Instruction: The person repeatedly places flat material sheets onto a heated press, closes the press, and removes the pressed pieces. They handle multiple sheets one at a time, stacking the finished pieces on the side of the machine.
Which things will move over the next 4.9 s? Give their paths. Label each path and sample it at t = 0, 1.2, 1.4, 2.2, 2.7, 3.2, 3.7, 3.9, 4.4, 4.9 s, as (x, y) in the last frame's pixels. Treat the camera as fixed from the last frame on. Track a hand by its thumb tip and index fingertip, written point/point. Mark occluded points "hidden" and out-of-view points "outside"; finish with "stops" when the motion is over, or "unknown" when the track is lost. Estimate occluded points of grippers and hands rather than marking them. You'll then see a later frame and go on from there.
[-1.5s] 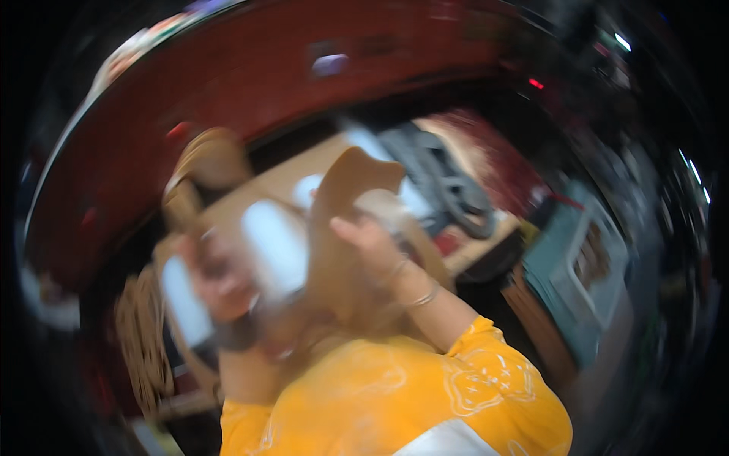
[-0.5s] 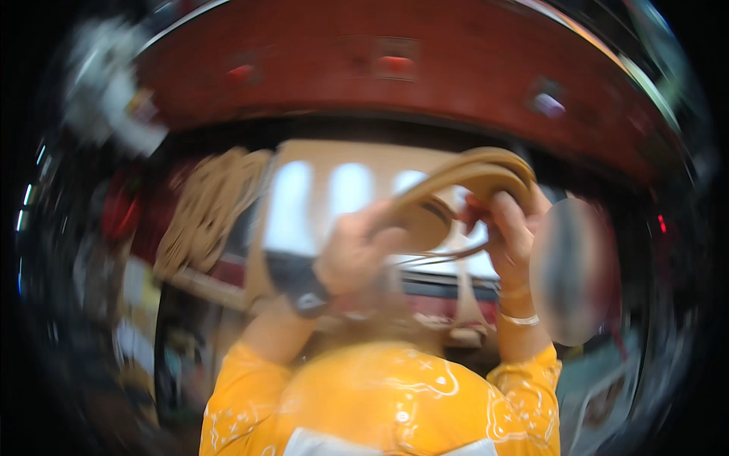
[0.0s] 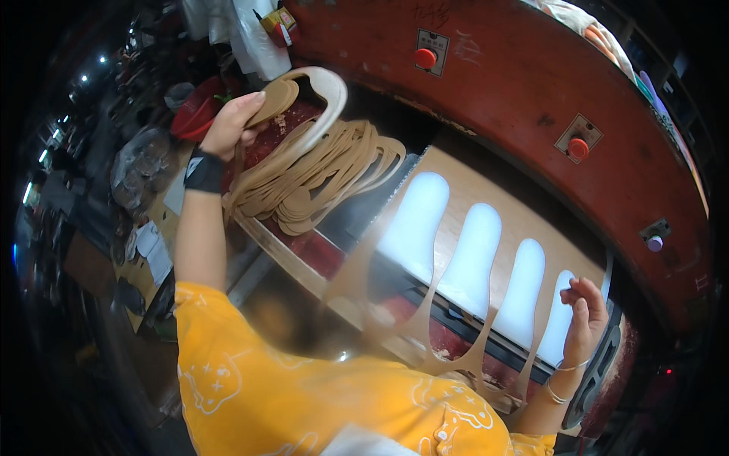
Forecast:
grey metal cutting die: (599, 363) (599, 363) (599, 363) (604, 319) (467, 195) (469, 219) (466, 221) (466, 220) (463, 230) (463, 230)
large tan material sheet: (501, 217) (519, 269) (520, 286) (508, 259) (497, 263) stops
red wooden sliding press table: (421, 319) (421, 319) (421, 319) (421, 319) (421, 319) (421, 319) (421, 319) (421, 319) (421, 319) (436, 303)
left hand: (262, 98)/(275, 105) (382, 202)/(385, 190) (354, 246)/(357, 226) (399, 247)/(414, 220) (413, 252)/(420, 223) (412, 253)/(419, 223) (410, 250)/(417, 222) (408, 248)/(416, 221) (404, 257)/(411, 234) (405, 305)/(405, 298)
right hand: (578, 299)/(579, 279) (568, 388)/(576, 378) (553, 423)/(562, 413) (586, 367)/(600, 338) (447, 230)/(467, 197) (472, 233)/(490, 207) (461, 287)/(489, 240) (466, 284)/(491, 239) (501, 276)/(535, 240) (664, 279)/(682, 298)

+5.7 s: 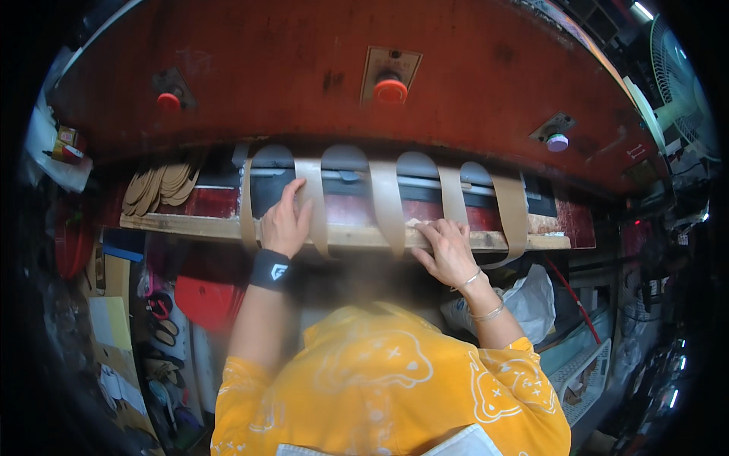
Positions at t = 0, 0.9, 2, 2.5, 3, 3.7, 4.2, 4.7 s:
grey metal cutting die: hidden (321, 108) (399, 132) hidden hidden (375, 111) (440, 118) (443, 124)
red wooden sliding press table: (355, 214) (352, 247) (359, 236) (357, 216) (358, 216) (352, 246) (354, 251) (353, 244)
left hand: (309, 203)/(301, 181) (312, 228)/(312, 192) (309, 224)/(308, 193) (302, 205)/(302, 180) (301, 203)/(299, 179) (299, 224)/(303, 198) (307, 227)/(312, 200) (304, 224)/(308, 200)
right hand: (419, 251)/(419, 227) (330, 133)/(327, 99) (533, 88)/(567, 87) (482, 184)/(484, 169) (422, 254)/(429, 230) (372, 145)/(375, 103) (447, 157)/(445, 126) (441, 154)/(443, 119)

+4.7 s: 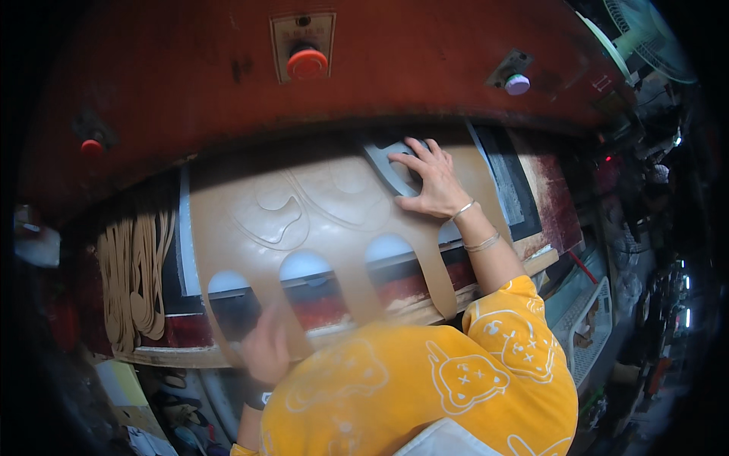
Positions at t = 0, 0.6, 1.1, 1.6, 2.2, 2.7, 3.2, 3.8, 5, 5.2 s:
grey metal cutting die: (396, 162) hidden hidden (431, 198) (383, 156) (453, 144) (453, 149) (462, 162) (446, 165) (452, 165)
red wooden sliding press table: (333, 310) (343, 283) (348, 272) (354, 282) (338, 308) (357, 302) stops
left hand: (279, 326)/(273, 303) (273, 318)/(265, 298) (266, 312)/(255, 289) (265, 315)/(255, 288) (265, 327)/(258, 303) (268, 322)/(260, 297) (265, 321)/(256, 295) (276, 302)/(269, 278) (426, 200)/(409, 166) (427, 204)/(417, 165)
right hand: (401, 200)/(395, 156) (548, 141)/(580, 133) (433, 298)/(437, 274) (442, 300)/(440, 273) (403, 203)/(396, 157) (453, 190)/(456, 153) (450, 177)/(461, 142) (474, 214)/(494, 194) (472, 247)/(476, 223) (469, 246)/(481, 214)

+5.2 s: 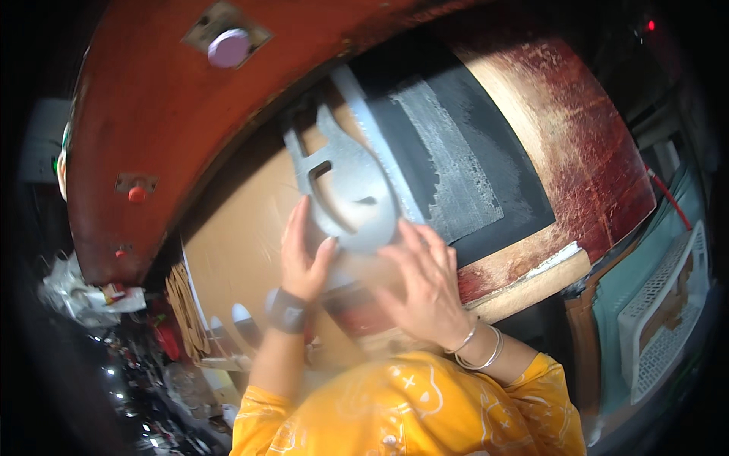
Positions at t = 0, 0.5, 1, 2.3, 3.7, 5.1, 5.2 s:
grey metal cutting die: (342, 180) (330, 154) (340, 140) (341, 132) (326, 163) (327, 176) (327, 176)
left hand: (330, 239)/(305, 198) (329, 258)/(309, 229) (337, 257)/(315, 229) (345, 249)/(323, 223) (300, 181)/(285, 159) (267, 97)/(260, 100) (268, 97)/(260, 100)
right hand: (382, 290)/(386, 248) (363, 227)/(348, 167) (359, 198)/(349, 146) (368, 182)/(362, 141) (371, 285)/(371, 236) (380, 290)/(373, 247) (380, 288)/(373, 247)

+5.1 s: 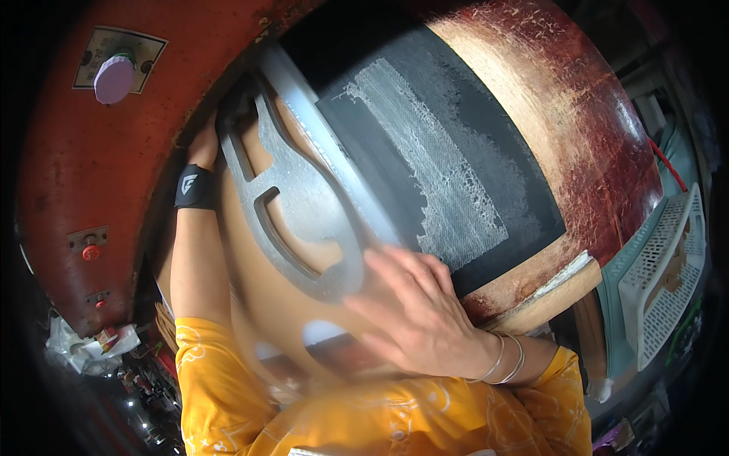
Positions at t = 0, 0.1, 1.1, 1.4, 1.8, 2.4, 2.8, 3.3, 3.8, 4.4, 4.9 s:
grey metal cutting die: (290, 194) (291, 194) (296, 198) (296, 192) (291, 189) (332, 174) (387, 129) (369, 136) (385, 159) stops
red wooden sliding press table: (347, 353) (347, 353) (347, 353) (347, 353) (347, 353) (347, 353) (347, 353) (347, 353) (351, 349) (344, 323) (334, 316)
left hand: (210, 111)/(205, 114) (210, 111)/(205, 114) (216, 109)/(210, 112) (217, 103)/(210, 107) (217, 105)/(211, 109) (236, 116)/(241, 91) (262, 68)/(254, 57) (252, 159)/(240, 137) (271, 396)/(279, 393) (303, 381)/(301, 386) (294, 372)/(293, 375)
right hand: (372, 337)/(355, 297) (372, 336)/(355, 297) (374, 322)/(362, 269) (364, 310)/(380, 241) (346, 308)/(378, 235) (375, 297)/(386, 230) (404, 278)/(400, 217) (421, 264)/(420, 207) (383, 365)/(370, 353) (333, 395)/(303, 417) (453, 355)/(518, 305)

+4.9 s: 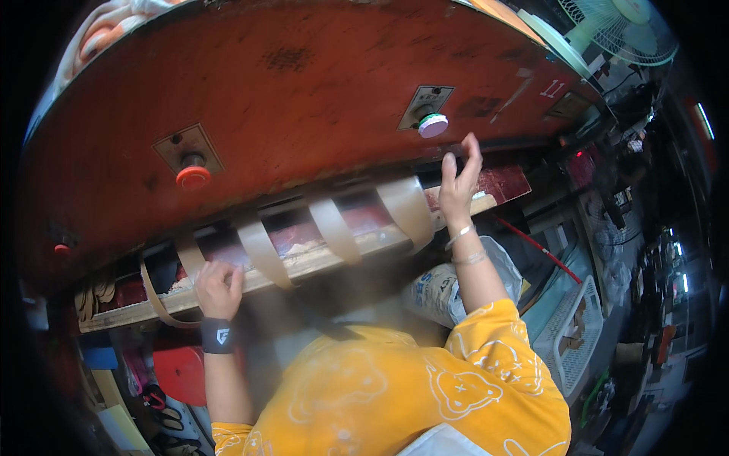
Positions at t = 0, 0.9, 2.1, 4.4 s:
large tan material sheet: (262, 239) (273, 192) (286, 246) (285, 293)
red wooden sliding press table: (296, 239) (305, 246) (339, 354) (339, 354)
left hand: (239, 268)/(232, 276) (235, 274)/(228, 282) (148, 358)/(142, 346) unknown
right hand: (445, 158)/(466, 138) (427, 227)/(432, 217) (476, 267)/(480, 271) (461, 302)/(469, 285)

